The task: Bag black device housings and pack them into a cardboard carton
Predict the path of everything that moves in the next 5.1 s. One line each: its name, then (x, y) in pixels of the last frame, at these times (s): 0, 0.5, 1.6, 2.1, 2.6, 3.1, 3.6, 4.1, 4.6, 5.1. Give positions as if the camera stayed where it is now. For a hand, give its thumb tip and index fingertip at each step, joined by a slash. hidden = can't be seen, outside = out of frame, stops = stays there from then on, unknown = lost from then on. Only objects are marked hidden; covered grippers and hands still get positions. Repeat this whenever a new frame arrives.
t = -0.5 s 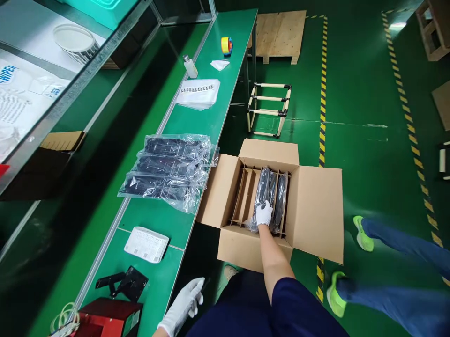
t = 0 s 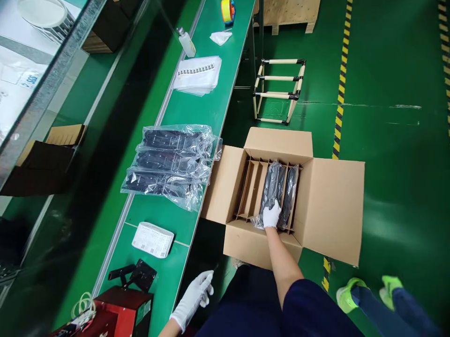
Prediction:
bagged black housing: (271, 192) (231, 217) (270, 193) (264, 206) (241, 213) (221, 208) (222, 218) (271, 194) (270, 191) (265, 193)
left hand: (215, 273)/(216, 275) (198, 209)/(203, 201) (218, 252)/(219, 249) (220, 232)/(218, 224) (227, 234)/(224, 219) (205, 224)/(206, 205) (210, 216)/(209, 204) (217, 252)/(220, 244) (205, 265)/(212, 259) (197, 269)/(208, 261)
right hand: (269, 207)/(274, 202) (266, 234)/(265, 226) (269, 207)/(276, 200) (271, 224)/(270, 214) (256, 234)/(252, 218) (256, 238)/(255, 221) (260, 246)/(256, 239) (272, 210)/(280, 201) (260, 206)/(268, 201) (259, 209)/(264, 204)

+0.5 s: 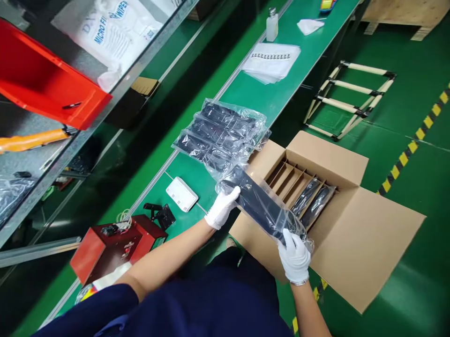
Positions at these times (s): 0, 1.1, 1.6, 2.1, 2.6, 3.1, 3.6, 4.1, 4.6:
bagged black housing: (260, 206) (294, 201) (289, 210) (269, 207) (255, 195) (252, 203) (296, 204) (295, 200) (289, 200)
left hand: (239, 186)/(240, 182) (235, 229)/(233, 227) (244, 214)/(241, 206) (251, 219)/(249, 205) (241, 201)/(241, 186) (249, 196)/(246, 186) (240, 228)/(238, 224) (223, 233)/(225, 232) (214, 233)/(220, 232)
right hand: (281, 236)/(284, 228) (288, 214)/(296, 211) (288, 229)/(290, 221) (275, 231)/(275, 216) (273, 235)/(277, 220) (271, 243)/(270, 235) (291, 218)/(301, 214) (278, 209)/(288, 208) (276, 211)/(283, 209)

